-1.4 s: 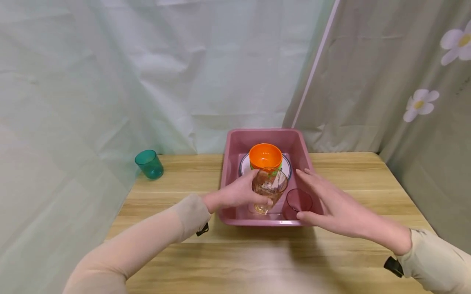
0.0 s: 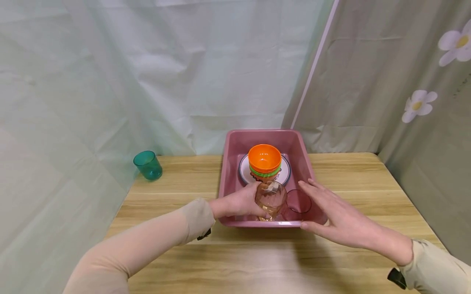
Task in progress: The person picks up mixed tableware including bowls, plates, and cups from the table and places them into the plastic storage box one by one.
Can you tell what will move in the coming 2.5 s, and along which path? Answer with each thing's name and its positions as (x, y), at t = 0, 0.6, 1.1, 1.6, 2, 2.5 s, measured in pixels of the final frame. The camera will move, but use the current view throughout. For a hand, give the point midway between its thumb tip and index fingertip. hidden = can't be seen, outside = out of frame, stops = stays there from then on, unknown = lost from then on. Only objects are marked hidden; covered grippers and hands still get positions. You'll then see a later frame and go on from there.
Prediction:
left hand: (262, 202) (259, 194) (255, 180) unknown

